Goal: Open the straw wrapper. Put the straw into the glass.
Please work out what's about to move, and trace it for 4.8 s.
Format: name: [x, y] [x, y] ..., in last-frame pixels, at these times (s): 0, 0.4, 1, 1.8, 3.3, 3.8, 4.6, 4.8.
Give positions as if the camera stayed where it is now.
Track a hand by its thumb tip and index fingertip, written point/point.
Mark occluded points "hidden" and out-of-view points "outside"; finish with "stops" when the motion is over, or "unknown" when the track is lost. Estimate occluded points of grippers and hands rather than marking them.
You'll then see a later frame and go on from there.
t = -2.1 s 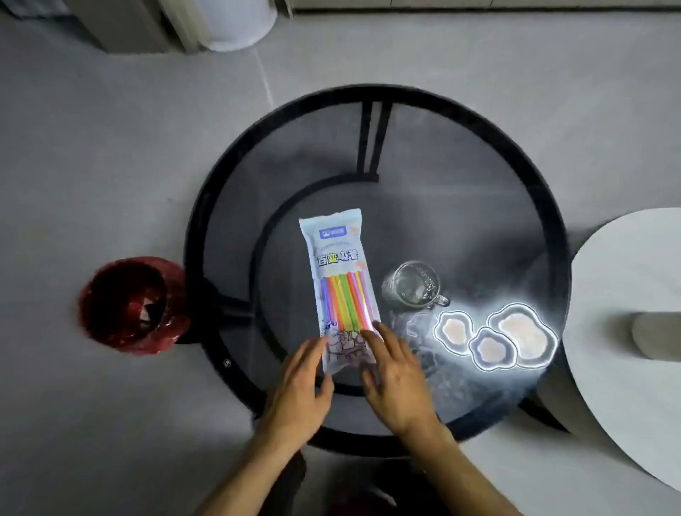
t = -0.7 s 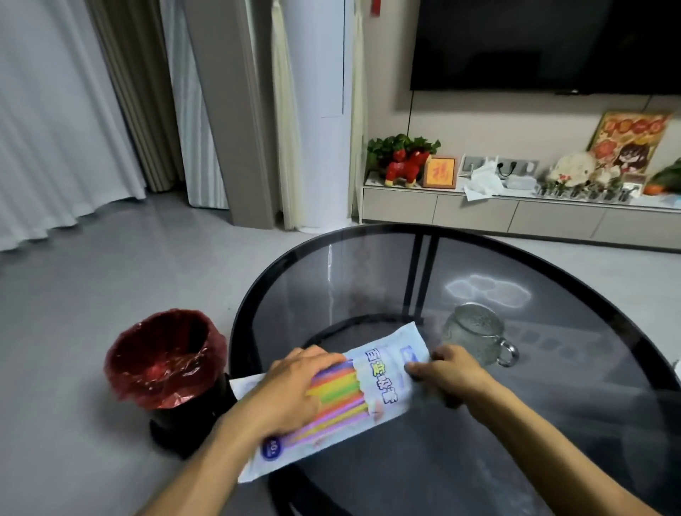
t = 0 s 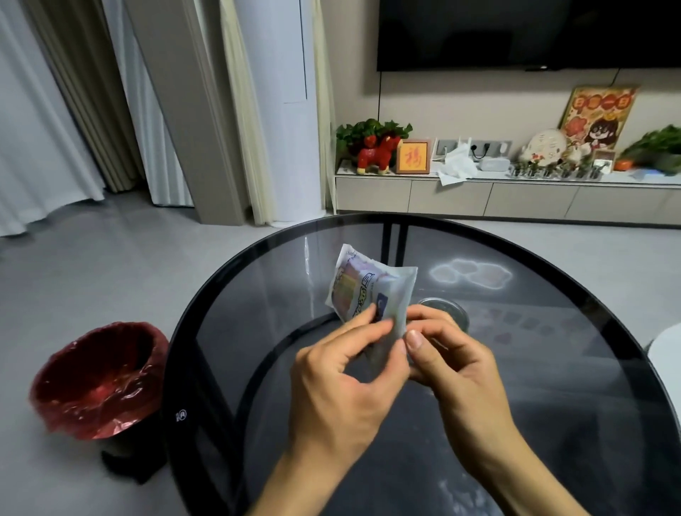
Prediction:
light blue straw wrapper: [367, 298] [363, 300] [346, 310] [355, 320] [343, 255] [285, 325] [298, 313] [298, 313]
bunch of purple, blue and yellow straws: hidden hidden hidden hidden hidden [362, 368] [485, 322] [508, 333]
left hand: [402, 346]/[392, 317] [392, 353]/[396, 339] [381, 360]/[374, 370] [337, 366]/[340, 355] [371, 359]/[342, 328] [365, 420]/[364, 364] [386, 379]/[367, 332] [406, 361]/[407, 296]
right hand: [409, 341]/[398, 346] [393, 343]/[396, 360] [396, 351]/[409, 375] [408, 353]/[411, 349] [401, 326]/[392, 323] [375, 377]/[390, 390] [566, 364]/[582, 377] [576, 389]/[601, 404]

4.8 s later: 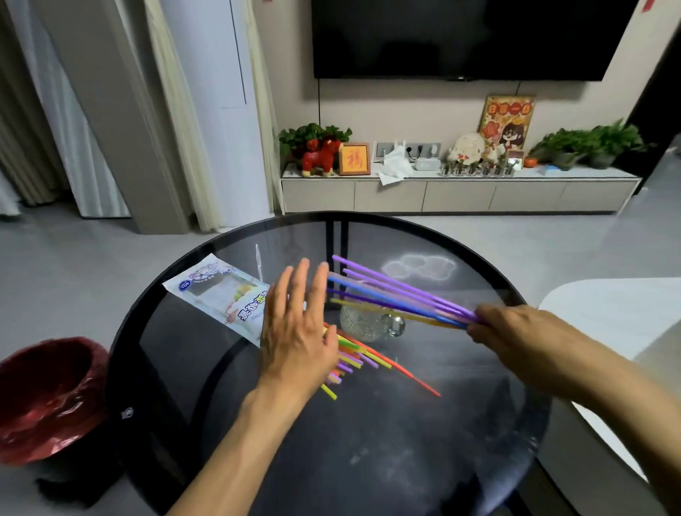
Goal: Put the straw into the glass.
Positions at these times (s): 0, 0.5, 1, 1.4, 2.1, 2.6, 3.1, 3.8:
bunch of purple, blue and yellow straws: [410, 296] [354, 283] [355, 311] [433, 247] [413, 274] stops
bunch of red, yellow, teal and pink straws: hidden hidden hidden hidden hidden [345, 325] [332, 333] [375, 313]
left hand: [335, 330]/[332, 275] [369, 329]/[385, 335] [352, 356]/[377, 365] [311, 318]/[324, 297] [327, 368]/[333, 330] [323, 387]/[333, 350] [328, 380]/[337, 338] [323, 370]/[323, 335]
right hand: [456, 330]/[474, 340] [355, 317]/[335, 289] [341, 332]/[341, 333] [439, 232]/[442, 232] [405, 313]/[409, 313] [397, 342]/[401, 350] [347, 351]/[356, 346] [408, 325]/[415, 331]

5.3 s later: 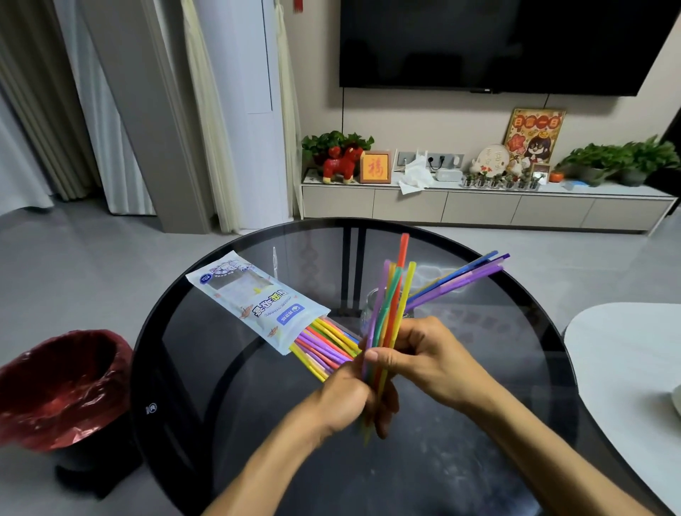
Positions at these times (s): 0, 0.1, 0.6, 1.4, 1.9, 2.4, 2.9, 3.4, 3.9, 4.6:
bunch of red, yellow, teal and pink straws: [386, 330] [393, 318] [437, 280] [442, 287] [442, 287] [442, 287] [442, 287] [442, 287] hidden hidden
bunch of red, orange and green straws: hidden hidden hidden hidden [342, 331] [449, 309] [374, 309] [382, 338] [428, 285] [433, 290]
left hand: [372, 402]/[394, 401] [371, 383]/[390, 366] [335, 346]/[347, 335] [346, 380]/[350, 349] [342, 371]/[341, 339] [331, 352]/[322, 316] [373, 319]/[392, 316] [385, 398]/[401, 401] [351, 353]/[365, 323] [332, 342]/[339, 328]
right hand: [365, 353]/[363, 359] [383, 317]/[380, 325] [418, 270]/[415, 286] [374, 357]/[383, 375] [382, 351]/[381, 342] [508, 341]/[520, 367] [478, 261]/[428, 304] [371, 364]/[369, 364] [418, 280]/[417, 282] [414, 292]/[417, 309]

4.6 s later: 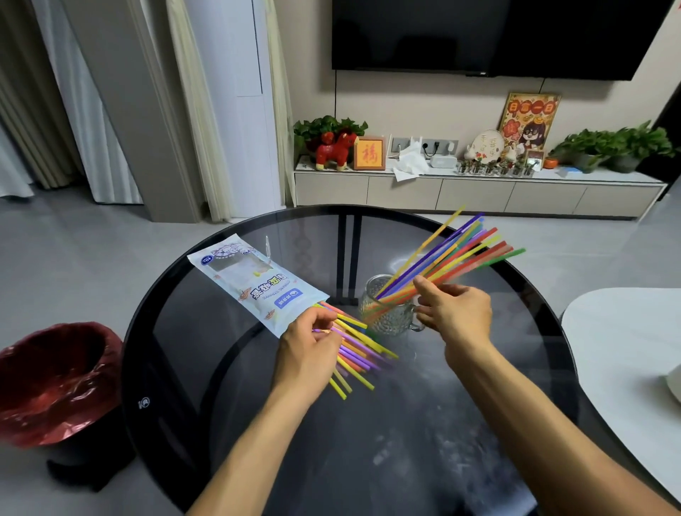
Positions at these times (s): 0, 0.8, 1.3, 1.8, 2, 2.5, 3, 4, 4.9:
bunch of green, blue, yellow and pink straws: hidden [330, 324] [332, 322] [424, 295] [379, 335] [391, 323] [403, 286] [430, 266] [436, 262]
left hand: [332, 331]/[339, 316] [339, 383]/[333, 337] [343, 377]/[337, 325] [331, 347]/[311, 299] [357, 341]/[370, 282] [397, 374]/[410, 375] [376, 378]/[400, 357] [344, 325]/[345, 306] [348, 381]/[345, 345]
right hand: [416, 279]/[419, 296] [343, 336]/[353, 336] [343, 339]/[354, 362] [463, 335]/[482, 368] [430, 367]/[457, 397] [400, 333]/[382, 312] [378, 320]/[373, 316] [412, 263]/[410, 284] [379, 345]/[391, 349]

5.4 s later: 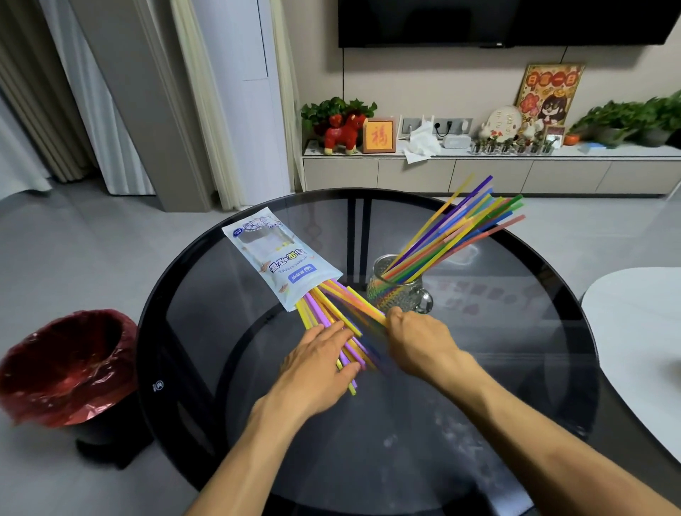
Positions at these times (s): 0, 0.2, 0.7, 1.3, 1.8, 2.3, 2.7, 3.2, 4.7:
bunch of yellow, purple and pink straws: [354, 301] [389, 297] [408, 295] [410, 287] [452, 308] [442, 334] [454, 298] [363, 303] [377, 288]
left hand: [358, 357]/[351, 322] [362, 352]/[354, 320] [363, 354]/[357, 324] [363, 341]/[359, 319] [365, 328]/[361, 303] [376, 357]/[389, 317] [366, 345]/[352, 293] [356, 303]/[366, 303] [390, 310]/[402, 302]
right hand: [395, 328]/[398, 320] [441, 316]/[445, 317] [455, 322]/[460, 326] [460, 319]/[464, 334] [505, 334]/[510, 354] [498, 359]/[504, 373] [502, 327]/[509, 346] [429, 306]/[418, 263] [367, 292]/[364, 294]

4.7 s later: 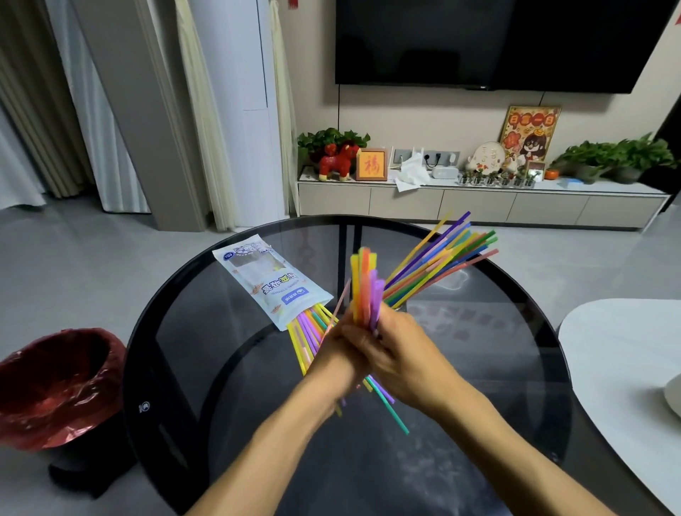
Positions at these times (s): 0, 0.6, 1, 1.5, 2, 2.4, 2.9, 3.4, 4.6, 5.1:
bunch of yellow, purple and pink straws: [362, 314] [434, 246] [451, 217] [412, 268] [418, 274] [419, 264] [415, 274] stops
bunch of coral, yellow and teal straws: hidden hidden hidden hidden hidden hidden hidden [349, 346] [388, 315] [360, 352]
left hand: [374, 335]/[386, 328] [352, 333]/[359, 322] [353, 335]/[361, 325] [352, 342]/[363, 334] [362, 344]/[370, 325] [369, 335]/[369, 287] [341, 352]/[338, 340] [332, 368]/[333, 349] [350, 379]/[351, 358] [358, 353]/[362, 348]
right hand: [352, 317]/[349, 320] [435, 229]/[430, 226] [444, 209]/[436, 211] [393, 264]/[390, 276] [408, 278]/[420, 290] [391, 260]/[404, 250] [402, 343]/[428, 329] [372, 366]/[391, 377] [458, 347]/[461, 358] [405, 346]/[410, 346]

